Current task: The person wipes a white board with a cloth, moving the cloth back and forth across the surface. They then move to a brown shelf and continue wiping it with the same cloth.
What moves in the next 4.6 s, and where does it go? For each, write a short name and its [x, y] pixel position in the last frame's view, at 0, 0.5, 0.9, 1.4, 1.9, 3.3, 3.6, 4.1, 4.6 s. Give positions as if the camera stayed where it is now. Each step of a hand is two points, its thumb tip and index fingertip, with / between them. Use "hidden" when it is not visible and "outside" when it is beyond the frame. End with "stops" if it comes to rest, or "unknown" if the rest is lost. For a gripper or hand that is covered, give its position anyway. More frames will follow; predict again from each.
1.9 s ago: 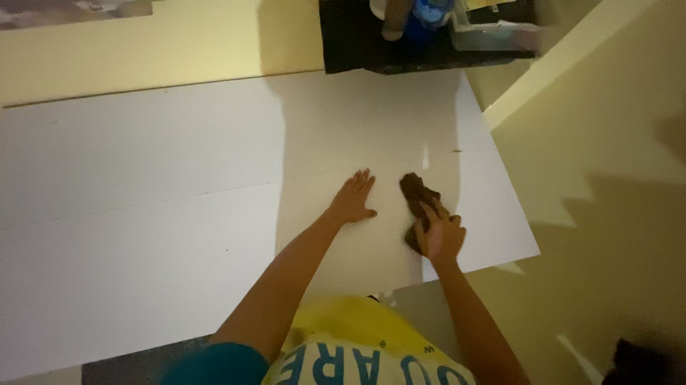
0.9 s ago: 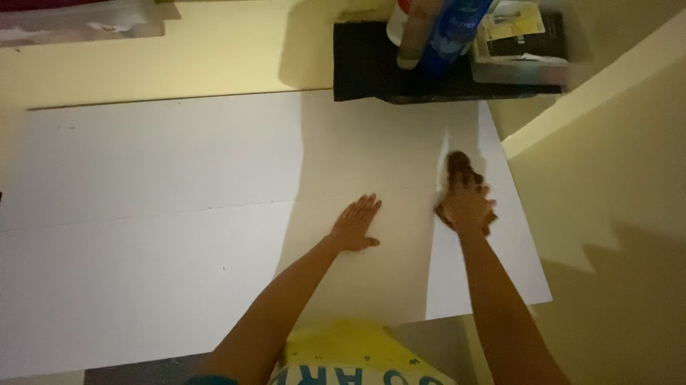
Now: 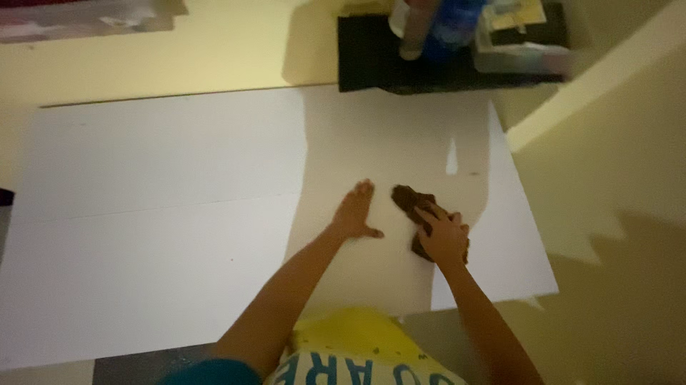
dark brown cloth: [427, 216] [420, 177] [431, 155] [409, 170] [365, 203] [285, 223] [272, 213] [253, 162] [250, 155]
left hand: [381, 238]/[369, 185] [383, 240]/[370, 185] [379, 239]/[367, 181] [375, 237]/[360, 179] [325, 233]/[292, 178] [262, 236]/[226, 185] [259, 236]/[224, 185] [260, 235]/[220, 186] [249, 230]/[221, 184]
right hand: [420, 230]/[418, 207] [414, 191]/[414, 169] [421, 165]/[430, 148] [400, 185]/[403, 163] [359, 220]/[350, 199] [280, 242]/[270, 221] [268, 228]/[258, 210] [246, 170]/[239, 155] [244, 167]/[234, 152]

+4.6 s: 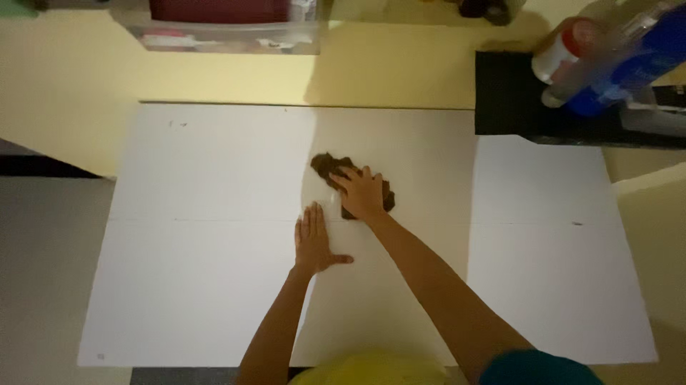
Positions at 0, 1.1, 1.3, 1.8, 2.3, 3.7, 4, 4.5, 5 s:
dark brown cloth: [349, 180] [325, 183] [314, 152] [302, 140] [322, 205] [418, 234] [387, 243] [338, 261] [329, 234]
left hand: [345, 258]/[320, 207] [296, 233]/[270, 206] [295, 233]/[269, 206] [296, 232]/[268, 206] [303, 236]/[270, 204] [307, 235]/[268, 202] [306, 236]/[269, 202] [295, 232]/[272, 203] [288, 237]/[270, 209]
right hand: [342, 191]/[334, 175] [320, 193]/[309, 178] [308, 159]/[297, 148] [297, 151]/[286, 138] [318, 216]/[305, 201] [402, 246]/[411, 220] [374, 259]/[375, 230] [334, 276]/[318, 258] [324, 243]/[308, 229]

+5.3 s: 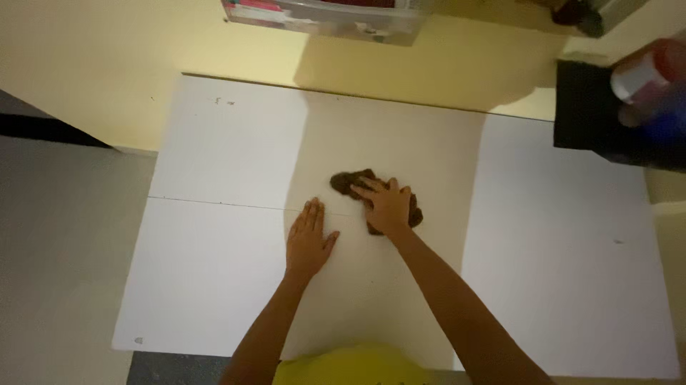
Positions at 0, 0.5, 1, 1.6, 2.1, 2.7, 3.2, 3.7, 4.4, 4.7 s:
dark brown cloth: [374, 195] [365, 140] [352, 170] [357, 236] [357, 273] [309, 217] [285, 155] [264, 102] [234, 171] [267, 216]
left hand: [337, 231]/[319, 203] [337, 231]/[319, 204] [322, 227]/[310, 200] [317, 225]/[306, 204] [304, 242]/[304, 217] [243, 228]/[233, 205] [233, 225]/[226, 204] [233, 222]/[224, 202] [224, 225]/[205, 203] [220, 227]/[199, 205]
right hand: [366, 203]/[355, 187] [355, 144]/[348, 127] [345, 180]/[331, 163] [347, 247]/[336, 232] [357, 292]/[333, 279] [303, 227]/[287, 216] [278, 161]/[263, 148] [255, 108]/[244, 94] [231, 182]/[209, 175] [262, 234]/[248, 229]

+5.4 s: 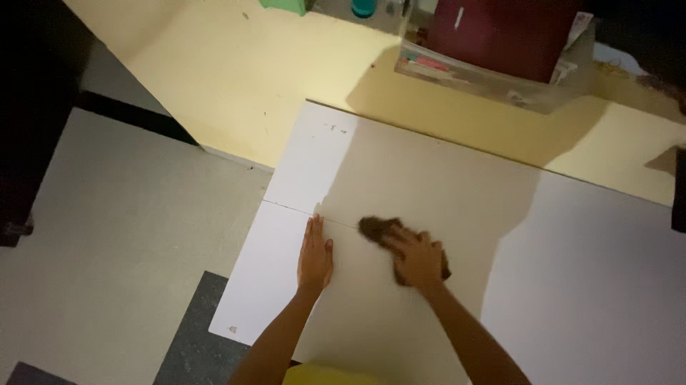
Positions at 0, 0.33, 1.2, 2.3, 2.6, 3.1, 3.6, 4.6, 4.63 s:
dark brown cloth: [403, 245] [463, 224] [492, 275] [388, 264] [446, 263] [542, 279] [602, 300] [449, 282] [449, 283]
left hand: [329, 240]/[318, 217] [330, 239]/[320, 216] [338, 241]/[326, 218] [344, 240]/[327, 221] [381, 256]/[354, 234] [404, 271]/[381, 246] [402, 271]/[384, 246] stops
right hand: [394, 256]/[387, 237] [453, 233]/[456, 214] [473, 277]/[495, 260] [378, 280]/[373, 258] [433, 276]/[434, 252] [531, 285]/[542, 266] [589, 296]/[610, 295] [437, 300]/[432, 276] [438, 301]/[434, 275]

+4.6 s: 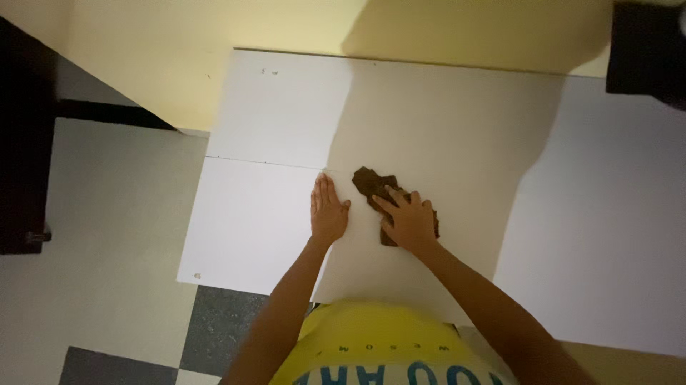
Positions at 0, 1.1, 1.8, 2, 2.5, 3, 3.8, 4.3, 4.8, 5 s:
dark brown cloth: [392, 201] [598, 202] [582, 239] [571, 240] [640, 233] outside outside [596, 241] [459, 202] [412, 191]
left hand: [348, 201]/[328, 179] [340, 200]/[322, 181] [435, 204]/[414, 184] [470, 212]/[458, 185] [519, 250]/[508, 205] [522, 250]/[508, 202] [525, 251]/[513, 203] [493, 246]/[497, 214] [416, 230]/[419, 205] [385, 223]/[385, 199]
right hand: [384, 220]/[376, 196] [583, 212]/[600, 193] [559, 241]/[583, 228] [547, 245]/[558, 225] [626, 237]/[635, 223] outside [676, 260]/outside [566, 240]/[595, 224] [433, 213]/[453, 190] [389, 206]/[400, 179]

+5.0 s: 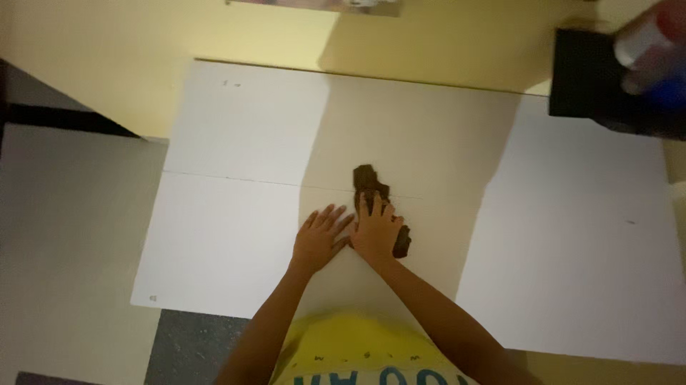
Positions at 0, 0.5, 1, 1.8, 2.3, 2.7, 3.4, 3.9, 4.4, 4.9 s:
dark brown cloth: [376, 205] [349, 236] [381, 203] [397, 128] [366, 177] [340, 210] [308, 196] [281, 130] [263, 167] [257, 226]
left hand: [350, 238]/[350, 213] [297, 221]/[262, 182] [296, 222]/[274, 162] [294, 222]/[274, 161] [297, 222]/[277, 162] [297, 222]/[271, 179] [268, 229]/[232, 177] [267, 231]/[232, 177] [267, 230]/[227, 178] [242, 241]/[207, 194]
right hand: [354, 220]/[364, 193] [346, 263]/[334, 244] [379, 218]/[373, 195] [387, 139]/[390, 116] [357, 196]/[354, 175] [329, 233]/[323, 206] [299, 206]/[289, 190] [273, 140]/[262, 123] [258, 183]/[245, 166] [253, 248]/[239, 232]

